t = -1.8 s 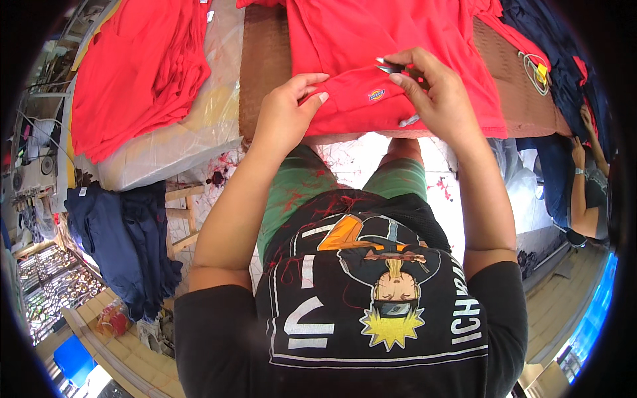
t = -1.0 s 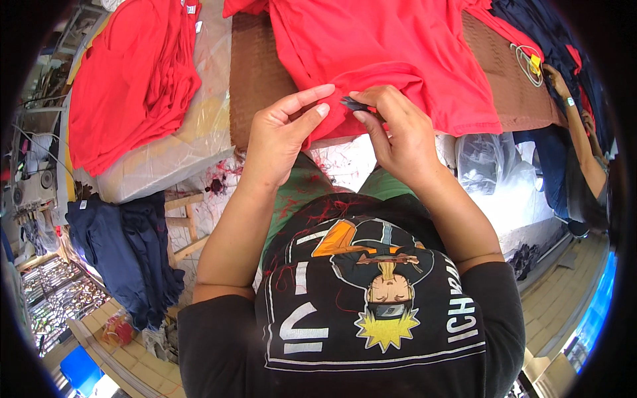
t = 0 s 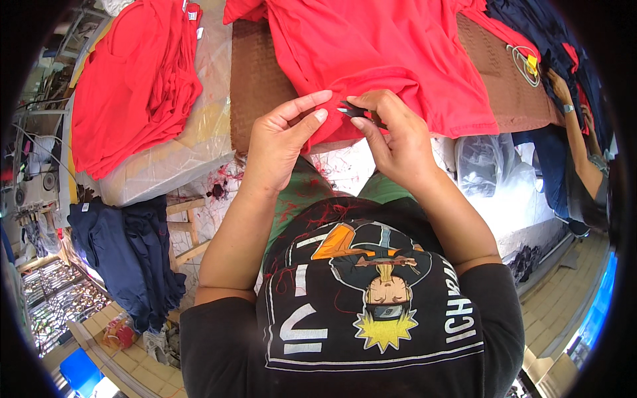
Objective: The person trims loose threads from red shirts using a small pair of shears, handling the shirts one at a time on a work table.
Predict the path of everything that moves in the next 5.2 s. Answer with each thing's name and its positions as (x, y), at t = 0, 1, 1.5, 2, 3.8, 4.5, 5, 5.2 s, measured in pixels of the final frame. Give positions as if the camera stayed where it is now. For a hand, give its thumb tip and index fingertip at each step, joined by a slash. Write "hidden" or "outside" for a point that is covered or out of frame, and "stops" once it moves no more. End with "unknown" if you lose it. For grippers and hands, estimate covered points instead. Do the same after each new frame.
red shirt: (376, 50) outside outside (361, 8) (340, 47) (347, 49) (346, 47) (345, 41)
small thread shears: (354, 110) (466, 246) (508, 338) (498, 62) (426, 94) (447, 103) (441, 107) (432, 103)
right hand: (356, 121)/(357, 103) (511, 379)/(491, 382) (490, 351)/(479, 335) (482, 54)/(476, 49) (400, 98)/(393, 84) (423, 98)/(418, 85) (411, 111)/(407, 87) (402, 105)/(401, 96)

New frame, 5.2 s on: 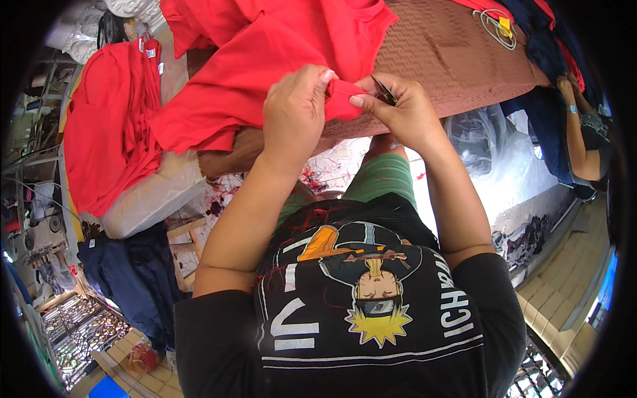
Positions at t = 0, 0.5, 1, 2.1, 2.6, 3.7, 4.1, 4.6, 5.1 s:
red shirt: (279, 52) (278, 51) (277, 52) (261, 73) (280, 63) (285, 67) (282, 69) (284, 68) (280, 90)
small thread shears: (384, 92) (384, 97) (388, 109) (392, 95) (391, 106) (433, 83) (387, 122) (408, 109) (369, 165)
left hand: (332, 74)/(329, 77) (314, 94)/(303, 73) (328, 106)/(329, 94) (365, 108)/(351, 103) (352, 102)/(352, 104) (288, 133)/(279, 157) (316, 123)/(327, 100) (321, 121)/(317, 117) (316, 169)/(321, 159)
right hand: (351, 102)/(351, 91) (352, 102)/(351, 90) (356, 111)/(351, 100) (363, 104)/(374, 85) (389, 117)/(379, 102) (432, 93)/(422, 76) (373, 132)/(369, 115) (383, 111)/(386, 106) (359, 174)/(361, 156)

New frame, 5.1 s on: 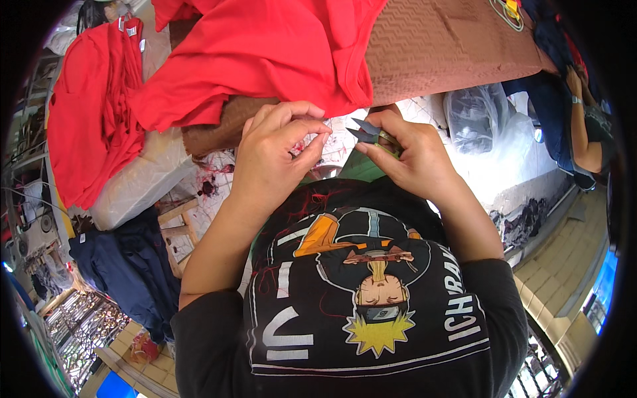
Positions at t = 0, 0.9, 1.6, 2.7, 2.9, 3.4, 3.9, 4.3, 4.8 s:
red shirt: (274, 52) (287, 41) outside (274, 5) (274, 3) (269, 7) (271, 7) stops
small thread shears: (375, 136) (407, 82) (378, 69) (425, 48) (429, 62) (395, 87) (427, 65) (406, 69) (412, 70)
left hand: (316, 141)/(321, 129) (291, 118)/(283, 127) (343, 50)/(347, 44) (367, 72)/(373, 45) (369, 70)/(369, 41) (367, 82)/(366, 54) (368, 67)/(360, 50) (373, 78)/(369, 54) (372, 82)/(373, 58)
right hand: (364, 147)/(366, 126) (397, 96)/(395, 63) (358, 74)/(359, 84) (388, 35)/(384, 30) (382, 60)/(385, 44) (394, 80)/(394, 60) (405, 71)/(412, 51) (399, 79)/(407, 60) (407, 78)/(413, 60)

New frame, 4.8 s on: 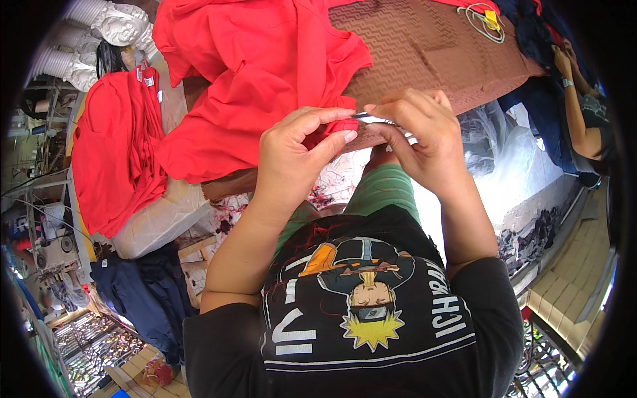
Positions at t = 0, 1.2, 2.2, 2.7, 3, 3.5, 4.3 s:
red shirt: (263, 82) (265, 79) (271, 69) (274, 71) (284, 69) (269, 55) outside
small thread shears: (378, 120) (426, 76) (437, 83) (423, 87) (443, 90) (427, 83) hidden
left hand: (347, 135)/(346, 115) (278, 52)/(276, 54) (260, 40)/(257, 43) (282, 32)/(284, 36) (277, 27)/(280, 31) (271, 140)/(289, 135) unknown
right hand: (375, 128)/(377, 112) (414, 76)/(421, 58) (422, 82)/(430, 65) (407, 87)/(414, 70) (427, 89)/(434, 73) (411, 84)/(418, 68) outside

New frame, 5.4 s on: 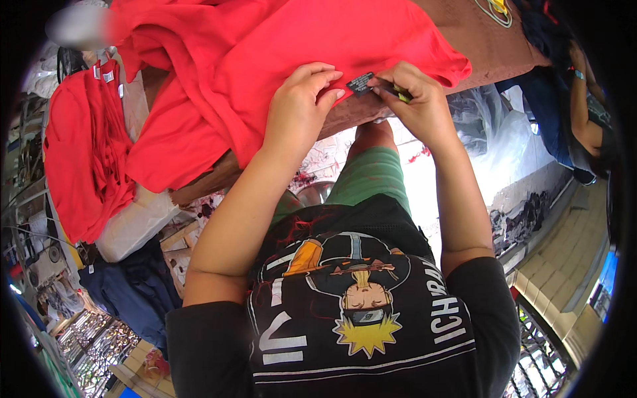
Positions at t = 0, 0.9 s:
red shirt: (284, 55) (296, 60)
small thread shears: (398, 94) (390, 104)
left hand: (336, 90)/(336, 72) (356, 84)/(358, 82)
right hand: (378, 90)/(374, 78) (378, 109)/(380, 92)

